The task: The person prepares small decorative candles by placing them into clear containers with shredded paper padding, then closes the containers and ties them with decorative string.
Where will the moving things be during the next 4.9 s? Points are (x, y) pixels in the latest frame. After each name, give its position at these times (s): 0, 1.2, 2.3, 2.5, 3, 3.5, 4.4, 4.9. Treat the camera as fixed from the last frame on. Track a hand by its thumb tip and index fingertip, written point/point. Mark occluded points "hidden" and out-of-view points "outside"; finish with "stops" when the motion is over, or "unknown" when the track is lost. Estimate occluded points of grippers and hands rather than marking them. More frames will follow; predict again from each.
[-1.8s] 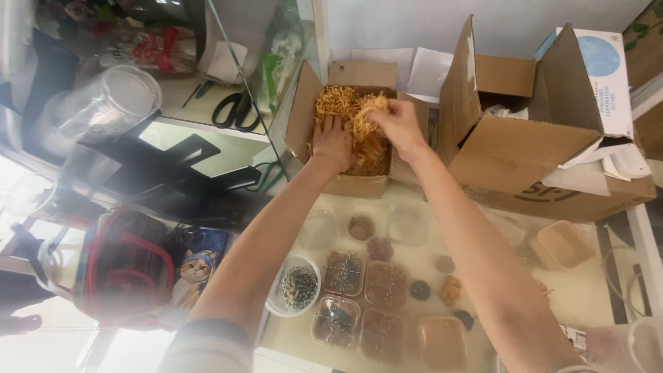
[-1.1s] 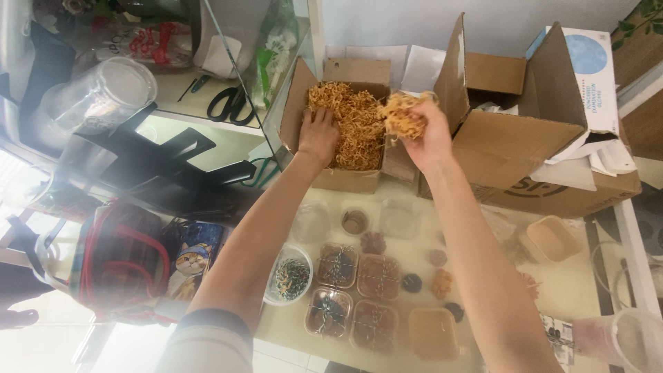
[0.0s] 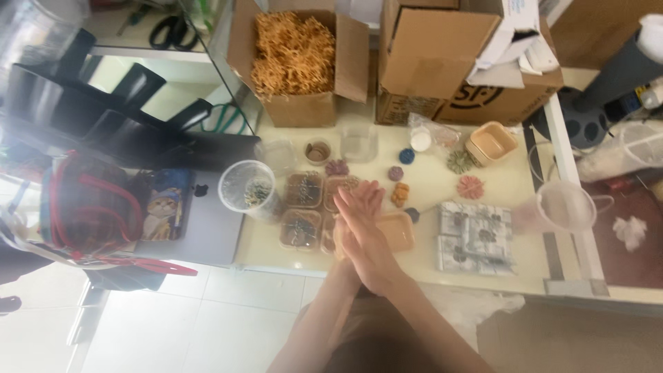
pink flower candle: (470, 186) (470, 186) (470, 186) (470, 186) (470, 186) (466, 186) (468, 169) (450, 191)
thin wooden stick: hidden (459, 192) (459, 192) (459, 192) (459, 192) (459, 192) (438, 181) (428, 175)
left hand: (343, 206)/(359, 176) (399, 214)/(405, 207) (386, 237)/(394, 227) (384, 236)/(388, 230) (387, 243)/(390, 236) (410, 264)/(397, 231) (378, 234)/(378, 233) (397, 236)/(394, 235)
right hand: (344, 232)/(338, 198) (443, 215)/(439, 205) (407, 232)/(407, 227) (398, 235)/(401, 232) (392, 258)/(399, 246) (473, 183)/(468, 180) (480, 165)/(480, 166) (450, 183)/(451, 191)

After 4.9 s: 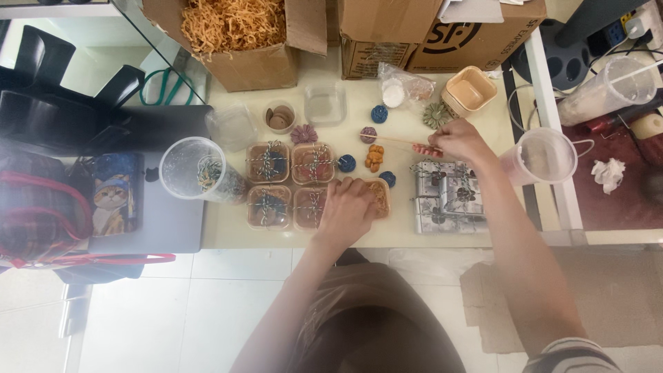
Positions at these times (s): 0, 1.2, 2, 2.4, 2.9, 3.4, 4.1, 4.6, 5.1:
pink flower candle: (428, 149) (419, 157) (363, 201) stops
round brown paper tag: hidden hidden hidden hidden (282, 104) (333, 174) (373, 200) stops
thin wooden stick: (399, 141) hidden hidden hidden hidden hidden (373, 167) stops
left hand: (373, 206)/(369, 205) (366, 173)/(380, 161) (297, 205)/(310, 193) (288, 206)/(299, 191) (298, 204)/(304, 192) (325, 186)/(329, 186) (320, 190)/(320, 196) stops
right hand: (428, 139)/(429, 148) (432, 151)/(435, 150) (347, 171)/(348, 168) (281, 125)/(286, 120) (289, 105)/(288, 102) (344, 177)/(340, 171) (376, 203)/(373, 191) stops

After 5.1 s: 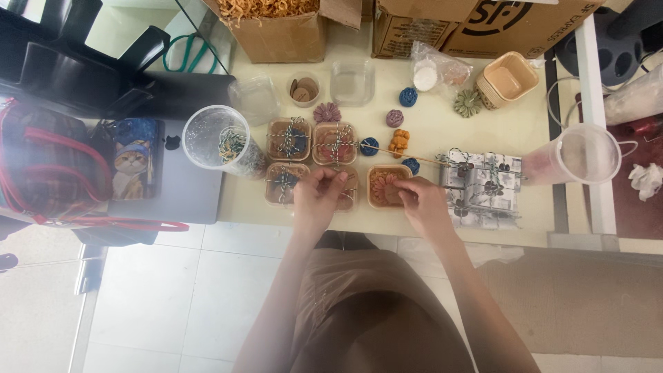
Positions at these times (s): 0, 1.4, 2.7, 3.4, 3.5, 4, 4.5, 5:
round brown paper tag: (394, 193) (370, 187) (393, 195) hidden hidden hidden hidden hidden
clear plastic lid: (352, 83) (352, 83) (358, 86) (389, 168) (394, 180) (395, 187) (398, 188) (399, 190)
left hand: (344, 175)/(343, 180) (362, 186)/(359, 185) (321, 172)/(324, 172) (367, 182)/(363, 164) (378, 189)/(372, 177) (381, 186)/(366, 169) (381, 195)/(370, 170) (383, 194)/(372, 174)
right hand: (401, 191)/(395, 180) (378, 186)/(372, 178) (370, 108)/(363, 105) (420, 155)/(410, 155) (426, 175)/(414, 163) (407, 190)/(414, 175) (413, 190)/(419, 174) (419, 187)/(418, 175)

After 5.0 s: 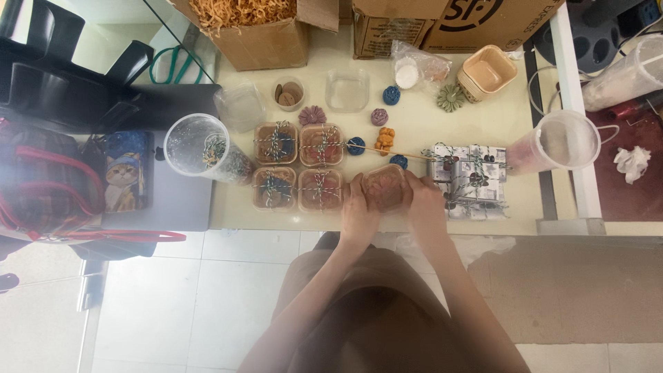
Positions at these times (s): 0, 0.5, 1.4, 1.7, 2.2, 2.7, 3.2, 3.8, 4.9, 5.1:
tan square paper container: (385, 190) (385, 191) (380, 190) (379, 189) (370, 190) stops
clear plastic lid: (385, 188) (385, 189) (380, 189) (379, 188) (371, 188) stops
green and white string: hidden hidden hidden hidden hidden hidden hidden hidden (194, 116) (201, 100)
left hand: (371, 192)/(360, 174) (381, 202)/(359, 171) (379, 214)/(376, 161) (374, 214)/(374, 161) (367, 188)/(353, 139) (320, 156)/(307, 128) (229, 166)/(135, 138) (243, 182)/(169, 137) (182, 145)/(187, 145) (175, 151)/(179, 143)
right hand: (406, 184)/(404, 172) (404, 184)/(404, 171) (398, 177)/(393, 163) (392, 172)/(390, 166) (397, 154)/(403, 156) (376, 112)/(379, 109) (246, 141)/(245, 134) (228, 149)/(227, 149) (198, 101)/(201, 106) (214, 50)/(209, 61)

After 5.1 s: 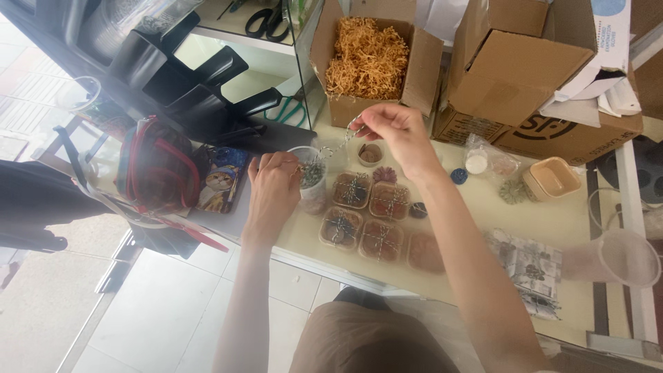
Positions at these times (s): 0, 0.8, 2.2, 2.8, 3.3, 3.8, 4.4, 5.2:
tan square paper container: (426, 253) (426, 253) (426, 253) (426, 253) (426, 253) (426, 253) (484, 205) (486, 198)
pink flower candle: (426, 253) (426, 253) (426, 253) (426, 253) (426, 253) (426, 253) (481, 210) (480, 199)
clear plastic lid: (426, 253) (426, 253) (426, 253) (426, 253) (426, 253) (426, 253) (484, 202) (487, 195)
green and white string: (337, 143) (348, 160) (342, 168) (415, 183) (441, 251) (433, 248) (497, 200) (457, 173)
left hand: (298, 173)/(301, 168) (342, 161)/(345, 160) (330, 177)/(335, 170) (414, 201)/(416, 161) (365, 243)/(364, 242) (421, 274)/(431, 222) (503, 253)/(479, 160) (392, 201)/(394, 189)
right hand: (367, 114)/(357, 119) (348, 170)/(353, 156) (344, 174)/(343, 173) (422, 183)/(417, 183) (505, 250)/(506, 239) (457, 263)/(461, 240) (484, 256)/(498, 177) (484, 241)/(499, 166)

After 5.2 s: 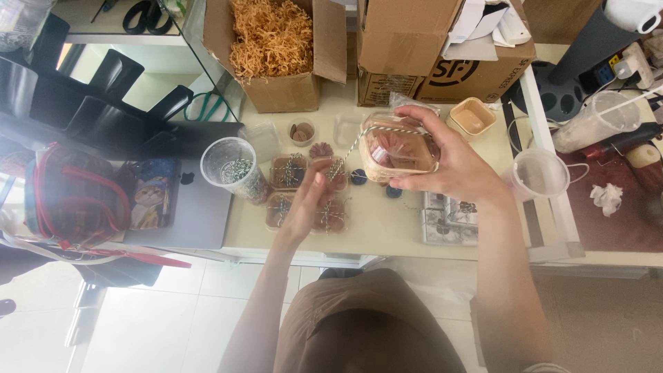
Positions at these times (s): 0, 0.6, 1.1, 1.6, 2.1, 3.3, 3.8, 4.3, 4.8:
tan square paper container: (400, 148) (390, 156) (375, 163) (382, 167) (392, 158) (398, 181) (384, 204) (373, 218) (374, 222)
pink flower candle: (395, 150) (387, 158) (378, 163) (384, 169) (395, 161) (395, 182) (385, 205) (374, 216) (373, 220)
round brown paper tag: hidden hidden (385, 174) (393, 178) (400, 176) (399, 194) hidden hidden hidden
clear plastic lid: (400, 145) (392, 154) (379, 162) (386, 166) (396, 157) (400, 181) (385, 203) (374, 215) (374, 219)
green and white string: (368, 131) (386, 138) (380, 145) (386, 151) (392, 138) (397, 167) (391, 200) (378, 215) (361, 216)
string-tied container with pink candle: (328, 214) (328, 214) (328, 214) (328, 214) (328, 214) (328, 214) (328, 214) (328, 214) (326, 230)
left hand: (318, 173)/(325, 162) (382, 204)/(331, 121) (391, 198)/(362, 129) (397, 206)/(367, 137) (399, 205)/(378, 122) (407, 234)/(386, 138) (386, 246)/(363, 171) (368, 243)/(365, 191) (333, 193)/(334, 188)
right hand: (396, 187)/(395, 113) (386, 195)/(386, 114) (443, 182)/(418, 113) (432, 172)/(424, 167) (412, 173)/(408, 147) (393, 211)/(412, 164) (398, 198)/(397, 202) (382, 216)/(405, 225) (377, 219)/(407, 221)

